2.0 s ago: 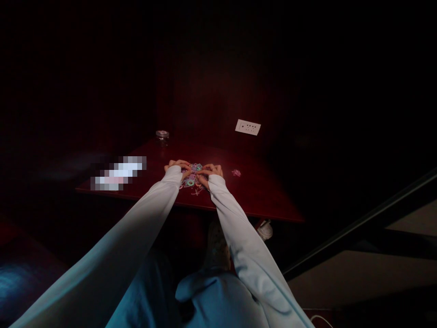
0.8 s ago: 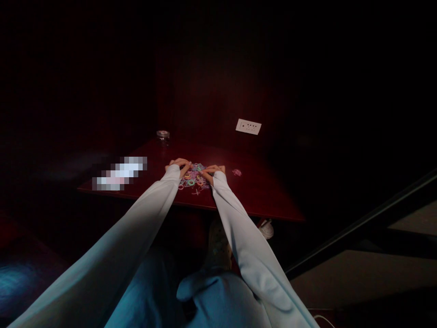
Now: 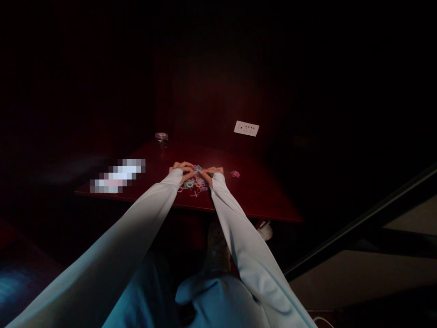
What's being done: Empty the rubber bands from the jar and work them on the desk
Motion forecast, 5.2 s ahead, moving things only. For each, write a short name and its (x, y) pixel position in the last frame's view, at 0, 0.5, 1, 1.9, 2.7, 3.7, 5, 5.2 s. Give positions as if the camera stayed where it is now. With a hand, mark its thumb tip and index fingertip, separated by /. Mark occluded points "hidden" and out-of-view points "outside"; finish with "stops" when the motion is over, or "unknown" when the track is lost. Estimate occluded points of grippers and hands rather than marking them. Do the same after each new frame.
left hand: (196, 171)/(194, 177) (193, 171)/(193, 174) (190, 169)/(190, 173) (184, 164)/(187, 167) stops
right hand: (199, 167)/(198, 172) (198, 170)/(198, 174) (205, 168)/(205, 172) (239, 169)/(240, 165) (192, 172)/(194, 173) (191, 173)/(191, 176) (190, 173)/(190, 174) (192, 170)/(192, 173)

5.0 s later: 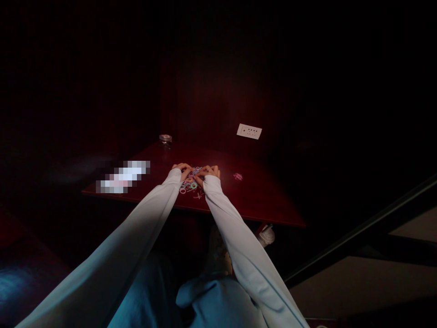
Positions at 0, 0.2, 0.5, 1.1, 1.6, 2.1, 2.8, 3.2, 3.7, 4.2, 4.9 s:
right hand: (193, 175)/(192, 176) (195, 172)/(195, 175) (197, 170)/(196, 172) (198, 170)/(197, 173) (201, 169)/(200, 173) (200, 170)/(199, 175) (202, 172)/(200, 177) (202, 172)/(201, 177) (202, 170)/(201, 176) (202, 170)/(200, 175) (244, 172)/(242, 175)

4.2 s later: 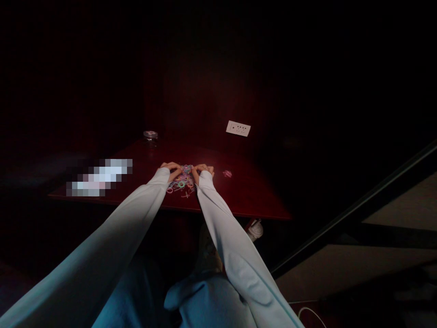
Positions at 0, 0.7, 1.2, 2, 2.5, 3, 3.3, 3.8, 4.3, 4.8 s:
left hand: (181, 168)/(181, 173) (179, 165)/(180, 172) (174, 155)/(177, 166) (150, 150)/(171, 163) (153, 149)/(172, 164) (153, 149)/(173, 164) (153, 148)/(173, 165) (155, 149)/(174, 164) stops
right hand: (191, 167)/(189, 173) (234, 168)/(232, 172) (213, 169)/(214, 174) (178, 173)/(175, 179) (199, 166)/(196, 169) (178, 176)/(174, 176) (185, 170)/(183, 173) (179, 173)/(175, 178) (186, 169)/(176, 179) (196, 166)/(188, 180)

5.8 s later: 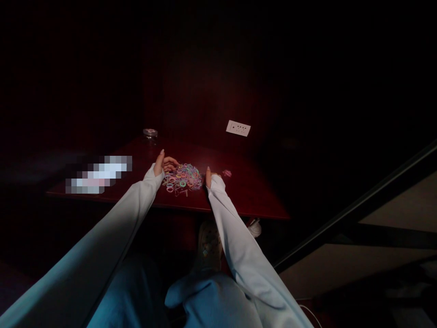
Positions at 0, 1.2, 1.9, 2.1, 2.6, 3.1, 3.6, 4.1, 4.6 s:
right hand: (207, 167)/(203, 180) (197, 163)/(191, 159) (202, 163)/(194, 174) (200, 168)/(197, 175) (195, 167)/(190, 175) (199, 166)/(193, 173) (206, 164)/(199, 171) (199, 164)/(192, 168) (194, 165)/(187, 170)

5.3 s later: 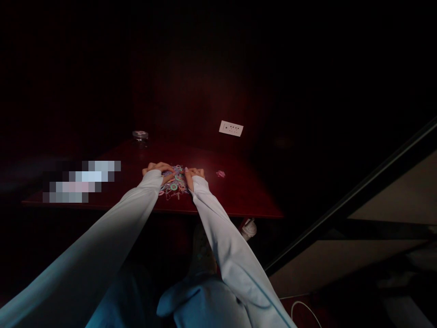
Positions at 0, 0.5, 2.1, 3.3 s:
left hand: (177, 171)/(173, 173) (180, 174)/(177, 176) (154, 153)/(165, 157) (169, 168)/(172, 174)
right hand: (184, 169)/(179, 174) (178, 174)/(178, 174) (193, 171)/(194, 173) (191, 167)/(189, 168)

